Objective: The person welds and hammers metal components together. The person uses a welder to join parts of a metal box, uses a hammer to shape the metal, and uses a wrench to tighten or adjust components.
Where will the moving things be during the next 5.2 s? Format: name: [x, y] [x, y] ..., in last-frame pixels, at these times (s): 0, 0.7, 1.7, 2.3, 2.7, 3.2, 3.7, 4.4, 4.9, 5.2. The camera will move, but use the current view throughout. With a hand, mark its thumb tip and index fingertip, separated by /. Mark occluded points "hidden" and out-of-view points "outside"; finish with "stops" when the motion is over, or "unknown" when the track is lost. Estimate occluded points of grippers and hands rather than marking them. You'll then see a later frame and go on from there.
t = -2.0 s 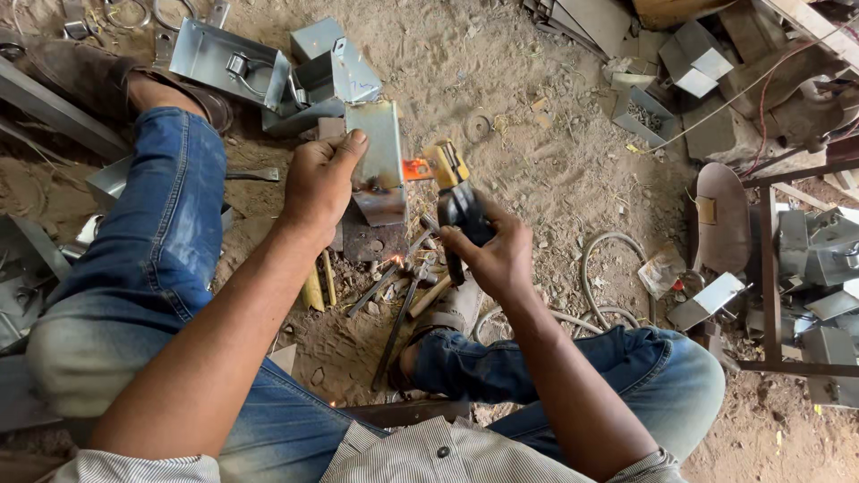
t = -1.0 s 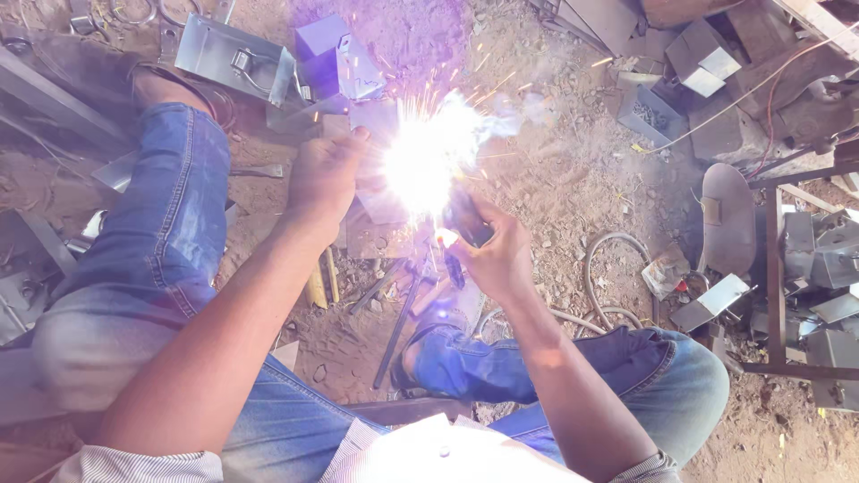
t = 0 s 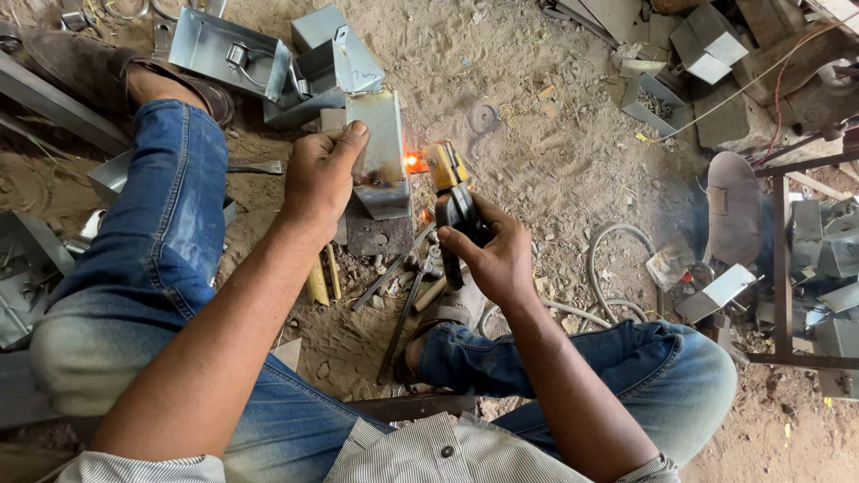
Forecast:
galvanized metal box with tab: [378, 148] [381, 153] [379, 151] [350, 163] [351, 173] [367, 170] stops
yellow and black electrode holder: [455, 201] [451, 204] [489, 212] [477, 227] [478, 223] [438, 195] [430, 199] [428, 199] [430, 201] [456, 183]
left hand: [360, 125]/[364, 164] [364, 130]/[369, 165] [359, 129]/[365, 163] [262, 138]/[290, 135] [270, 168]/[292, 159] [309, 174]/[336, 175] [253, 128]/[272, 131] [181, 113]/[199, 113] stops
right hand: [442, 234]/[467, 197] [438, 235]/[462, 198] [488, 232]/[476, 218] [497, 232]/[459, 229] [495, 235]/[464, 224] [430, 227]/[461, 190] [419, 229]/[454, 193] [414, 229]/[437, 195] [414, 231]/[434, 208] [442, 212]/[448, 193]

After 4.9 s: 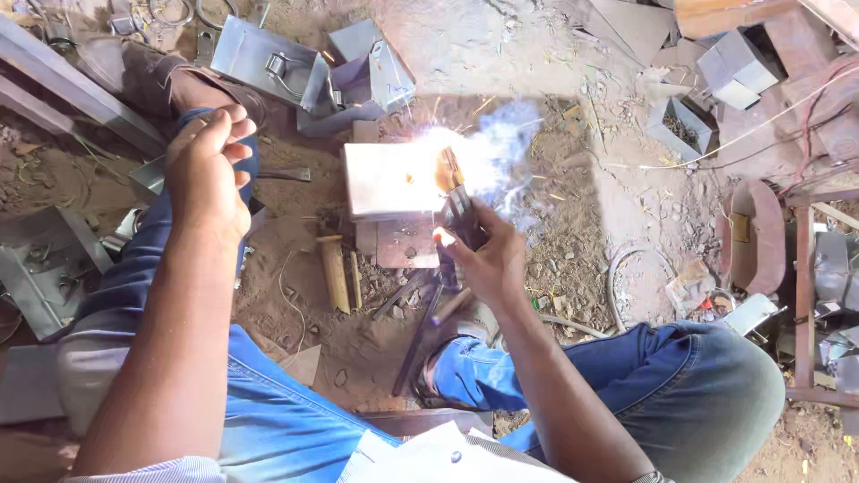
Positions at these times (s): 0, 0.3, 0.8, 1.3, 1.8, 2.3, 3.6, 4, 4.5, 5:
yellow and black electrode holder: [458, 208] [486, 191] [500, 218] [475, 224] [458, 215] [476, 200] [557, 198] [614, 201] [588, 181] [568, 223]
left hand: [222, 117]/[238, 114] [220, 116]/[236, 115] [217, 116]/[234, 117] [216, 117]/[232, 117] [222, 117]/[235, 116] [217, 115]/[230, 114] [203, 119]/[217, 121] [238, 28]/[240, 25] outside outside
right hand: [441, 237]/[461, 215] [471, 220]/[477, 201] [509, 230]/[489, 228] [488, 235]/[467, 224] [440, 245]/[464, 206] [462, 234]/[475, 204] [547, 218]/[565, 210] [599, 216]/[618, 215] [576, 200]/[605, 189] [558, 241]/[586, 228]

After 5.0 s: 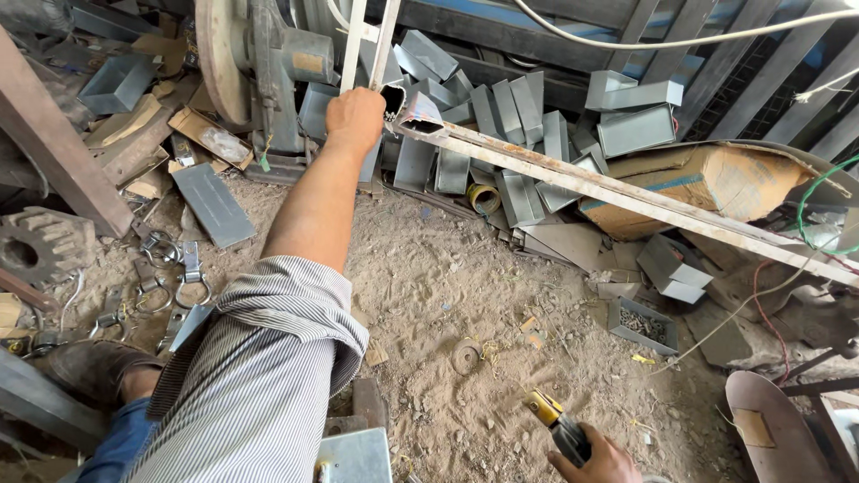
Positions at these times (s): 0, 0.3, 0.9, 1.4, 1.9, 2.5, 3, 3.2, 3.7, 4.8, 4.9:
galvanized metal box with tab: [352, 459] [352, 459] [352, 459] [352, 459] [352, 459] [352, 459] [352, 459] [352, 459] [352, 459] [315, 444] [316, 440]
yellow and black electrode holder: [562, 428] [562, 425] [571, 386] outside outside outside outside outside outside outside outside
long welding rod: hidden hidden hidden [264, 459] [256, 473] outside outside outside outside [476, 368] [472, 376]
left hand: [367, 110]/[371, 112] [364, 113]/[368, 114] [195, 147]/[190, 141] [43, 481]/[62, 476] outside outside outside outside outside [260, 432]/[292, 420] [268, 430]/[292, 416]
right hand: [555, 455]/[585, 429] [554, 451]/[584, 428] [563, 389]/[562, 399] outside outside outside outside outside outside outside outside

